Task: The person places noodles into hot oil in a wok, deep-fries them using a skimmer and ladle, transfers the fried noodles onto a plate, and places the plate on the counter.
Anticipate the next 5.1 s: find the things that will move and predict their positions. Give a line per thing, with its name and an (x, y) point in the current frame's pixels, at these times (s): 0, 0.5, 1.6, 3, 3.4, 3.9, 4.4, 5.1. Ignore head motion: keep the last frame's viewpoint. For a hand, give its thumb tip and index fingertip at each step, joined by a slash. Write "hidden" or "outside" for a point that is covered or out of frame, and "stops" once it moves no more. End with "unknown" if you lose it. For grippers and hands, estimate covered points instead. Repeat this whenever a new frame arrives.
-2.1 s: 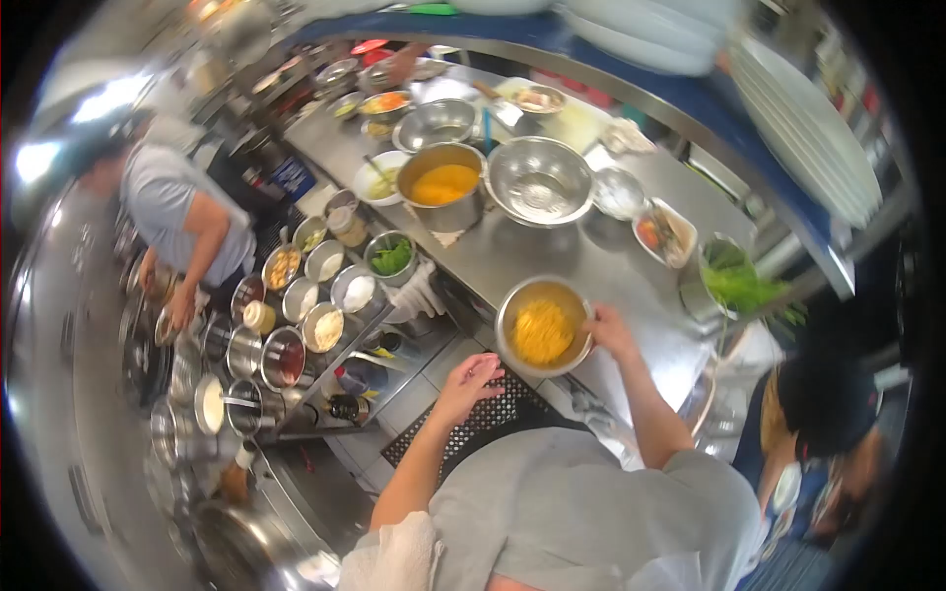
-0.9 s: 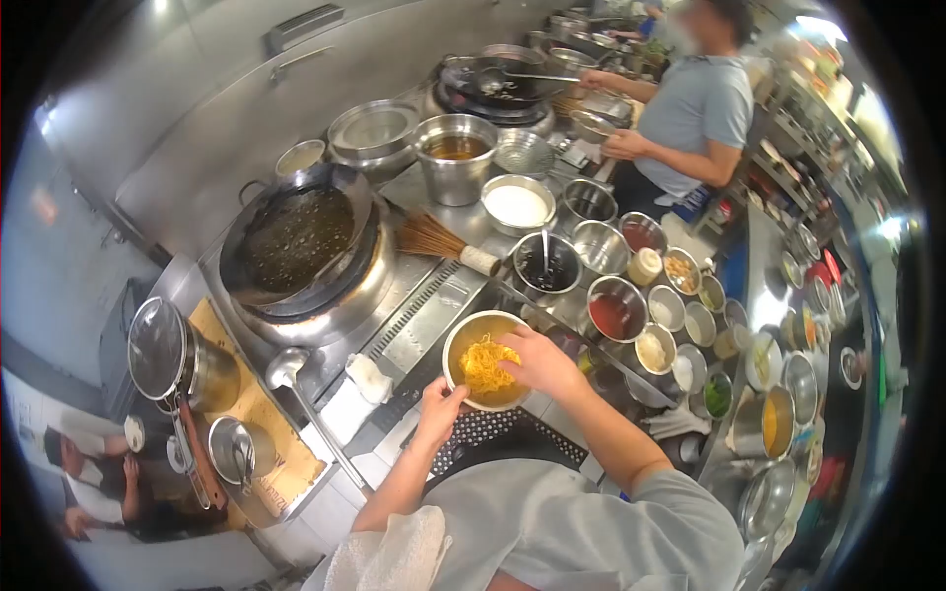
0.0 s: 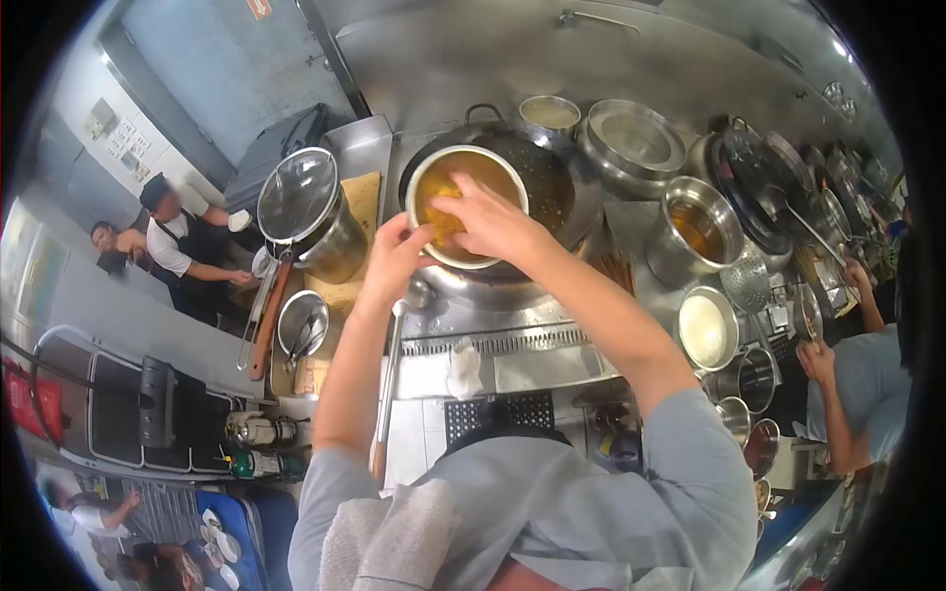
small steel mixing bowl: (467, 205) (466, 134) (680, 510) outside hidden hidden hidden hidden
bunch of yellow noodles: (446, 211) (473, 166) (499, 193) stops
long steel ladle with wooden handle: (392, 369) (392, 369) (392, 369) (392, 369) (395, 377) (389, 374) (532, 275) (657, 172)
left hand: (430, 229)/(436, 221) (448, 156)/(449, 154) (617, 467)/(626, 453) outside (399, 431)/(394, 412) (386, 464)/(379, 464) (390, 462)/(389, 448) (420, 454)/(412, 449)
right hand: (456, 233)/(438, 204) (476, 185)/(471, 180) (596, 587)/(595, 580) outside (570, 561)/(579, 557) (447, 464)/(456, 439) (481, 411)/(486, 411) (644, 163)/(651, 175)

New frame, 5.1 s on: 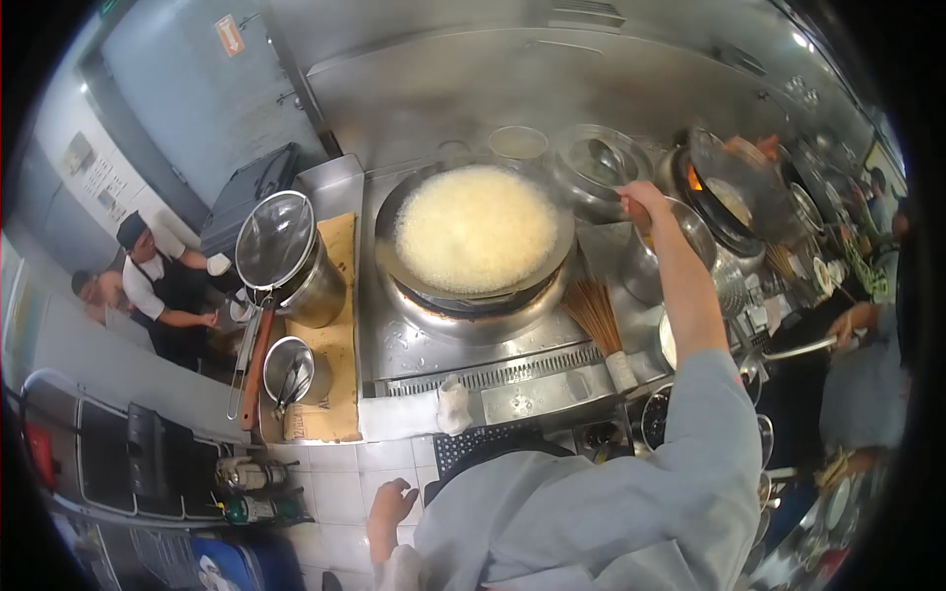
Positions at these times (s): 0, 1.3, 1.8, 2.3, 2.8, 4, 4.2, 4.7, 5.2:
long steel ladle with wooden handle: (627, 194) (625, 282) (551, 306) (568, 313) (553, 313) (528, 303) (520, 252) (505, 244) (564, 253)
left hand: (418, 491)/(408, 486) (371, 524)/(371, 523) (412, 532)/(410, 529) (410, 530)/(410, 527) (408, 518)/(409, 516) (397, 525)/(398, 524) (384, 513)/(385, 513) (424, 544)/(423, 538) (257, 480)/(261, 479)
right hand: (614, 187)/(622, 199) (605, 321)/(614, 310) (542, 340)/(548, 337) (569, 364)/(570, 347) (570, 369)/(564, 347) (531, 338)/(529, 335) (500, 284)/(514, 286) (507, 274)/(515, 267) (568, 296)/(564, 266)

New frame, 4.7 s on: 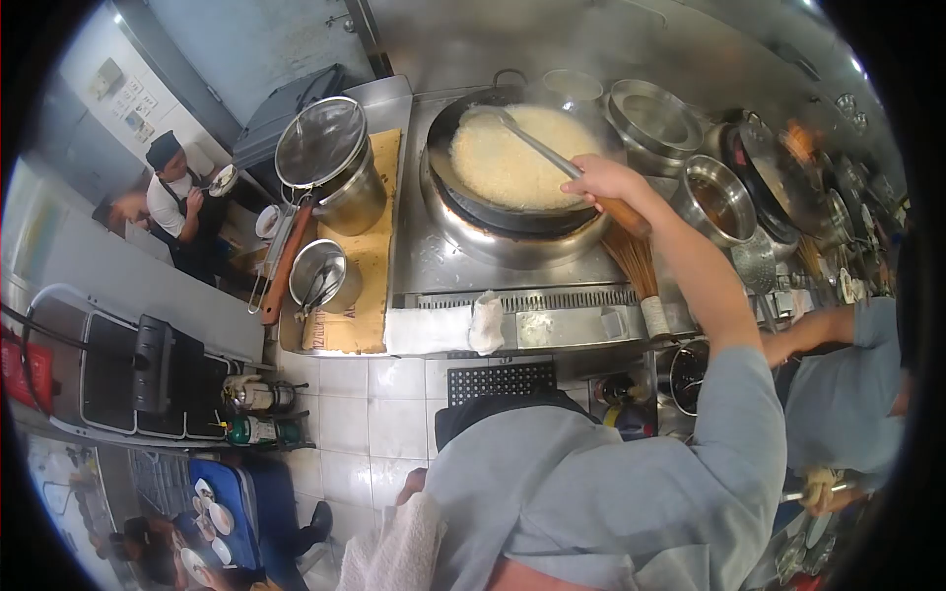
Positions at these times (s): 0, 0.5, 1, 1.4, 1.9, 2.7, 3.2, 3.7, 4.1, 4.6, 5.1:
bunch of yellow noodles: (525, 158) (528, 157) (518, 155) (510, 164) (503, 153) (520, 153) (515, 158) (514, 154) (519, 162) (539, 166) (520, 166)
long steel ladle with wooden handle: (562, 165) (623, 176) (540, 148) (583, 193) (604, 206) (590, 222) (555, 186) (582, 230) (608, 185) (590, 209) (612, 190)
wire mesh skimmer with metal handle: (321, 140) (321, 140) (321, 140) (321, 140) (321, 120) (400, 101) (409, 84) (459, 84) (466, 86) (472, 91) (499, 110)
left hand: (430, 475)/(429, 469) (269, 388)/(273, 388) (268, 285)/(265, 294) (259, 280)/(261, 280) (254, 253)/(265, 242) (343, 277)/(347, 283) (357, 260)/(365, 258) (396, 203)/(393, 189) (405, 195)/(401, 180) (410, 197)/(406, 182) (411, 179)/(414, 167)
right hand: (565, 190)/(572, 185) (628, 214)/(625, 187) (540, 172)/(550, 161) (604, 244)/(604, 202) (628, 274)/(627, 236) (598, 277)/(597, 244) (558, 222)/(559, 201) (619, 300)/(617, 248) (618, 233)/(620, 196) (612, 253)/(607, 218) (624, 246)/(628, 203)

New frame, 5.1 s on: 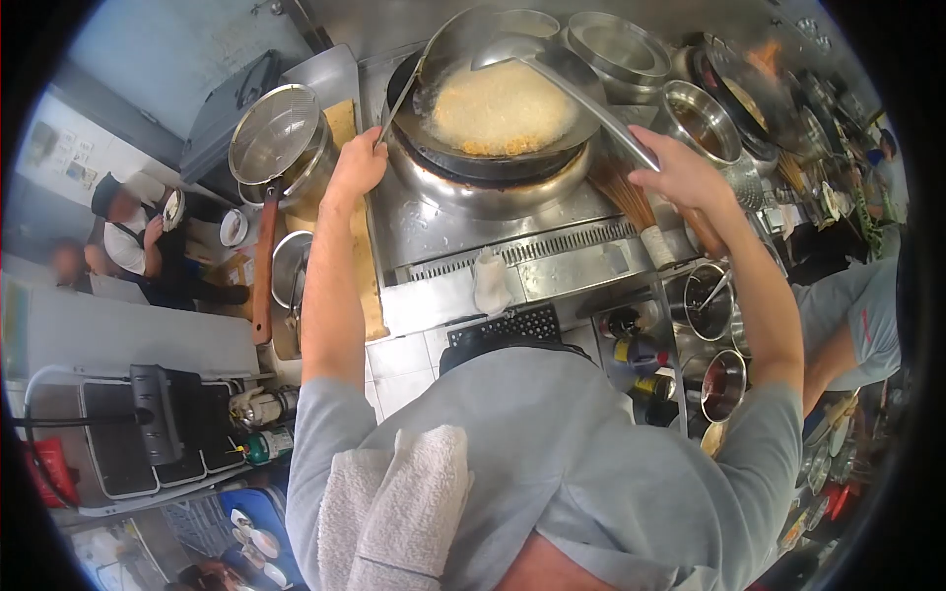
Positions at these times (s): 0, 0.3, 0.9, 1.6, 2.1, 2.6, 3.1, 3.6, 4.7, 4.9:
bunch of yellow noodles: (503, 111) (495, 112) (513, 106) (506, 118) (512, 114) (530, 104) (519, 96) (545, 87) (530, 102) (519, 105)
long steel ladle with wooden handle: (610, 124) (567, 116) (608, 178) (614, 158) (581, 154) (650, 165) (646, 146) (651, 146) (598, 143) (633, 157)
wire mesh skimmer with metal handle: (457, 59) (459, 70) (479, 57) (482, 80) (471, 80) (506, 73) (474, 61) (518, 35) (501, 65) (503, 78)
left hand: (381, 145)/(381, 132) (376, 163)/(374, 147) (385, 137)/(385, 122) (370, 183)/(371, 162) (374, 194)/(371, 174) (394, 159)/(395, 142) (384, 165)/(385, 144) (371, 197)/(380, 157) (387, 137)/(393, 118) (385, 155)/(389, 135)
right hand: (634, 181)/(629, 136) (591, 162)/(580, 123) (651, 244)/(639, 189) (647, 225)/(641, 166) (629, 196)/(606, 149) (708, 236)/(694, 185) (688, 225)/(682, 175) (656, 184)/(651, 175) (629, 192)/(622, 153) (678, 238)/(669, 186)

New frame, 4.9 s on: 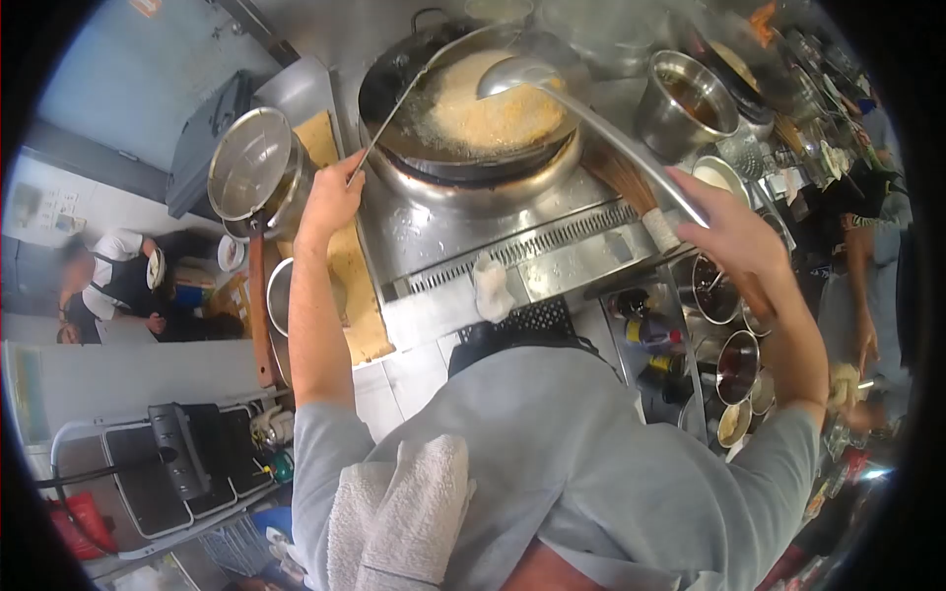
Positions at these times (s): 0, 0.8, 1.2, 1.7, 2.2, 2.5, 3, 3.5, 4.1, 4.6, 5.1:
long steel ladle with wooden handle: (628, 151) (582, 143) (631, 159) (637, 176) (628, 162) (631, 177) (628, 178) (627, 176) (628, 175) stops
wire mesh skimmer with metal handle: (477, 71) (450, 76) (489, 75) (486, 77) (478, 75) (485, 74) (475, 71) (469, 72) (482, 72) stops
left hand: (362, 175)/(363, 153) (392, 218)/(385, 196) (387, 171)/(388, 146) (365, 183)/(366, 158) (358, 200)/(357, 178) (376, 173)/(376, 151) (358, 184)/(359, 164) (364, 212)/(361, 191) (361, 194)/(360, 173) (358, 184)/(359, 164) (354, 195)/(355, 173)
right hand: (684, 238)/(670, 179) (644, 194)/(617, 140) (694, 218)/(671, 165) (677, 251)/(668, 200) (657, 229)/(648, 184) (679, 268)/(670, 214) (671, 265)/(667, 211) (660, 257)/(654, 206) stops

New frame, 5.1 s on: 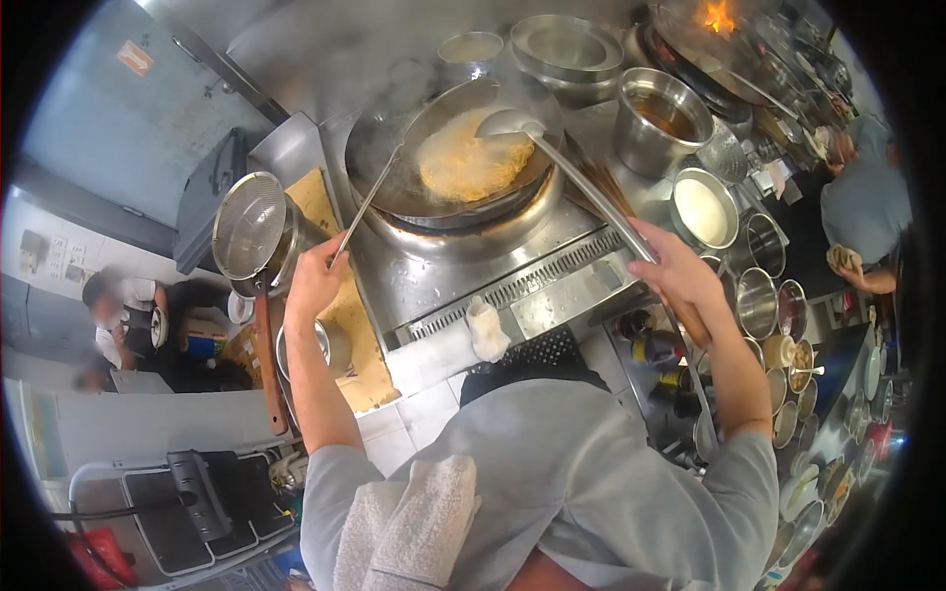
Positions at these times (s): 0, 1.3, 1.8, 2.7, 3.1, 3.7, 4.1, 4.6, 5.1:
long steel ladle with wooden handle: (603, 204) (600, 227) (602, 222) (600, 213) (598, 215) (601, 222) (602, 218) (605, 220) (612, 205)
wire mesh skimmer with metal handle: (455, 130) (461, 127) (456, 123) (464, 121) (457, 123) (459, 130) (452, 127) (457, 125) (388, 112)
left hand: (345, 255)/(344, 234) (366, 243)/(363, 223) (370, 238)/(366, 218) (382, 250)/(376, 230) (382, 243)/(377, 222) (376, 259)/(371, 237) (368, 245)/(364, 226) (371, 250)/(365, 229) (334, 252)/(335, 247)
right hand: (638, 277)/(632, 228) (654, 309)/(643, 253) (648, 297)/(642, 243) (639, 289)/(634, 237) (640, 291)/(631, 238) (655, 293)/(640, 242) (666, 302)/(652, 246) (663, 303)/(652, 245) (640, 280)/(639, 230)

